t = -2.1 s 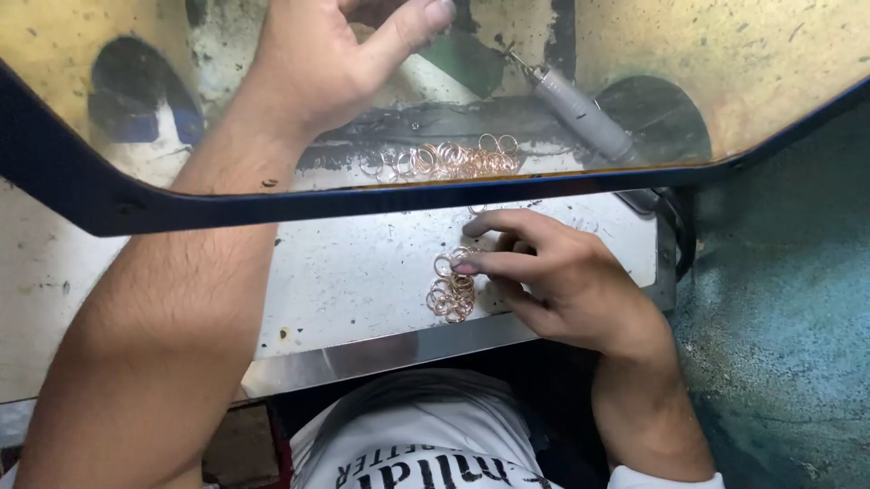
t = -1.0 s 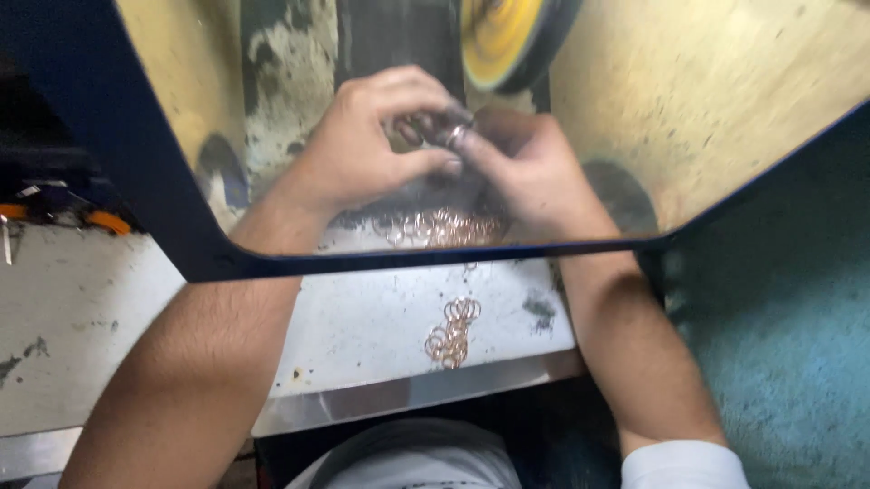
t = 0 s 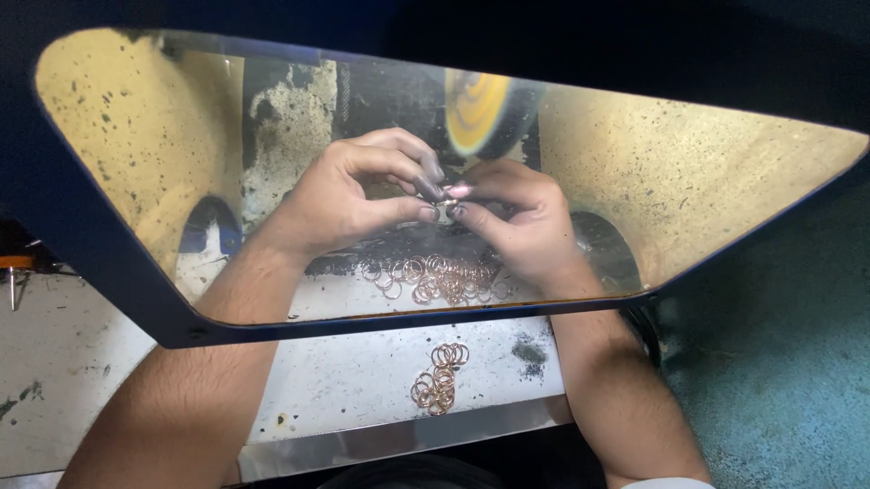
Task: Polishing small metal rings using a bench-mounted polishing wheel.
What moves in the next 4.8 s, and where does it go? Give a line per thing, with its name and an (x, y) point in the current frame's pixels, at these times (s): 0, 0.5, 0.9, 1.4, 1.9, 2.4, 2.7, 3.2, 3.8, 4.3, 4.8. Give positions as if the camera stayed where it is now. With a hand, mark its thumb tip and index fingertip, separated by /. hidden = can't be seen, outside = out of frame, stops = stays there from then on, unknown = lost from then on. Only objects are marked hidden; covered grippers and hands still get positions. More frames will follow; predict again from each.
small rose-gold metal ring: (446, 204) (447, 201) (448, 199) (449, 200) (451, 201) (453, 200) (451, 201) (456, 199) (453, 201) (452, 203) (457, 176)
left hand: (441, 217)/(441, 192) (442, 215)/(440, 194) (439, 210)/(441, 191) (443, 210)/(446, 194) (446, 212)/(449, 196) (451, 212)/(451, 194) (444, 211)/(446, 196) (450, 215)/(451, 198) (448, 216)/(442, 196) (447, 213)/(446, 194) (450, 188)/(453, 175)

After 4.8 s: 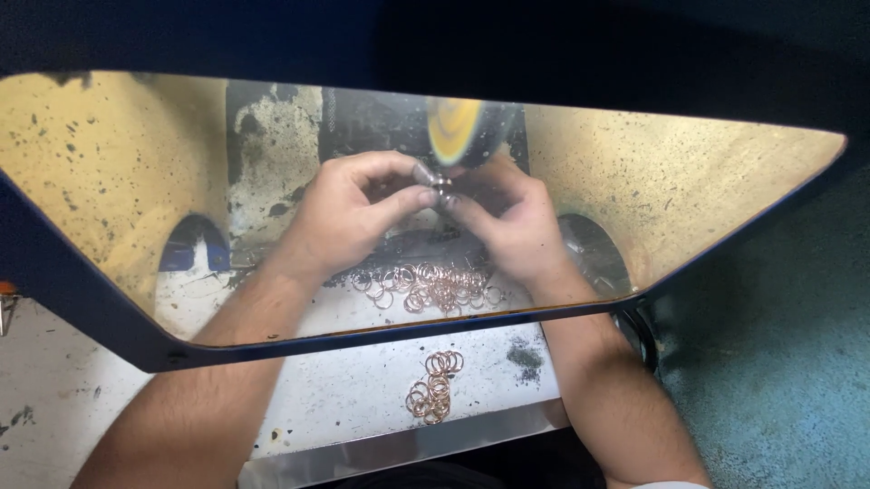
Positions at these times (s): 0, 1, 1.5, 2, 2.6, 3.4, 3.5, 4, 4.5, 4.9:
small rose-gold metal ring: (443, 185) (435, 162) (448, 173) (447, 182) (448, 185) (442, 168) (436, 163) (436, 163) (454, 208) (447, 212)
left hand: (437, 197)/(440, 184) (444, 173)/(443, 166) (448, 179)/(447, 172) (442, 187)/(436, 177) (442, 192)/(438, 184) (450, 173)/(451, 173) (449, 174)/(446, 171) (444, 174)/(441, 180) (453, 228)/(442, 220) (448, 228)/(439, 219)
right hand: (438, 195)/(441, 178) (447, 174)/(439, 174) (446, 171)/(436, 163) (457, 174)/(452, 170) (458, 179)/(455, 173) (460, 174)/(445, 174) (455, 173)/(436, 177) (441, 179)/(433, 178) (460, 211)/(463, 200) (471, 219)/(475, 202)

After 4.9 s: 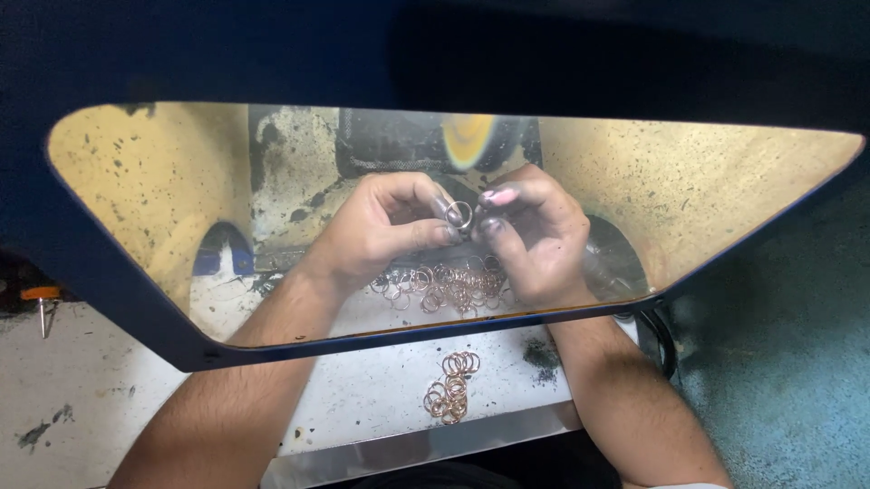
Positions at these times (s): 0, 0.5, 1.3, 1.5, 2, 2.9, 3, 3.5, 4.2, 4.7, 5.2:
small rose-gold metal ring: (461, 215) (463, 231) (460, 210) (463, 183) (448, 161) (457, 178) (459, 184) (460, 182) (464, 180) (455, 176) (457, 174)
left hand: (462, 230)/(452, 222) (460, 245)/(459, 233) (463, 220)/(471, 218) (465, 190)/(476, 190) (444, 163)/(455, 167) (447, 173)/(458, 178) (459, 189)/(472, 193) (460, 198)/(452, 172) (452, 180)/(455, 171) (445, 174)/(452, 166) (445, 162)/(456, 163)
right hand: (485, 222)/(488, 205) (457, 251)/(467, 214) (468, 207)/(466, 194) (468, 192)/(459, 190) (463, 178)/(456, 170) (463, 193)/(458, 181) (462, 196)/(458, 185) (454, 192)/(464, 190) (469, 186)/(454, 188) (451, 192)/(449, 188) (456, 183)/(451, 177)

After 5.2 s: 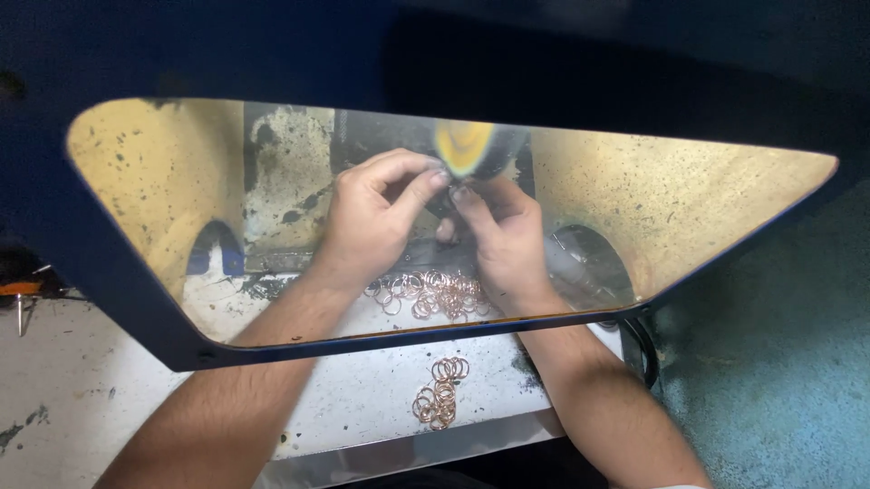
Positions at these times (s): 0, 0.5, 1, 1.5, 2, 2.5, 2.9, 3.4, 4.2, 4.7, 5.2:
small rose-gold metal ring: (453, 181) (465, 195) (453, 181) (463, 204) (450, 178) (447, 170) (455, 184) (448, 192) (453, 185) (461, 210) (462, 213)
left hand: (441, 168)/(451, 169) (454, 190)/(463, 190) (441, 174)/(453, 170) (458, 214)/(452, 207) (462, 201)/(457, 192) (458, 185)/(453, 180) (451, 191)/(447, 186) (450, 202)/(438, 189) (451, 183)/(447, 182) (460, 224)/(452, 214) (460, 224)/(454, 204)
right hand: (451, 189)/(446, 183) (463, 211)/(467, 203) (446, 199)/(448, 196) (469, 206)/(463, 204) (458, 185)/(445, 191) (453, 183)/(445, 184) (454, 192)/(446, 181) (459, 193)/(459, 189) (448, 200)/(443, 194) (467, 216)/(470, 207) (469, 210)/(471, 204)

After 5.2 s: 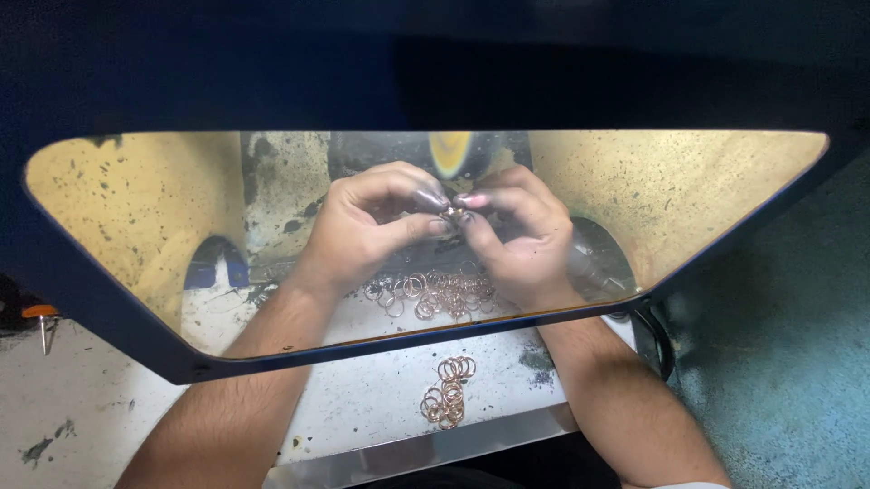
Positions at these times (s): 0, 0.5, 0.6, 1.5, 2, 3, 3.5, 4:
small rose-gold metal ring: (455, 213) (445, 180) (445, 181) (448, 184) (450, 184) (448, 186) (460, 210) (460, 210)
left hand: (454, 225)/(447, 205) (441, 179)/(437, 177) (439, 176)/(435, 177) (441, 185)/(433, 198) (443, 187)/(436, 198) (445, 193)/(441, 200) (457, 213)/(456, 223) (452, 213)/(450, 212)
right hand: (463, 210)/(464, 204) (454, 181)/(439, 189) (451, 186)/(437, 193) (453, 183)/(432, 186) (456, 188)/(437, 189) (449, 191)/(440, 196) (463, 208)/(456, 203) (470, 207)/(470, 202)

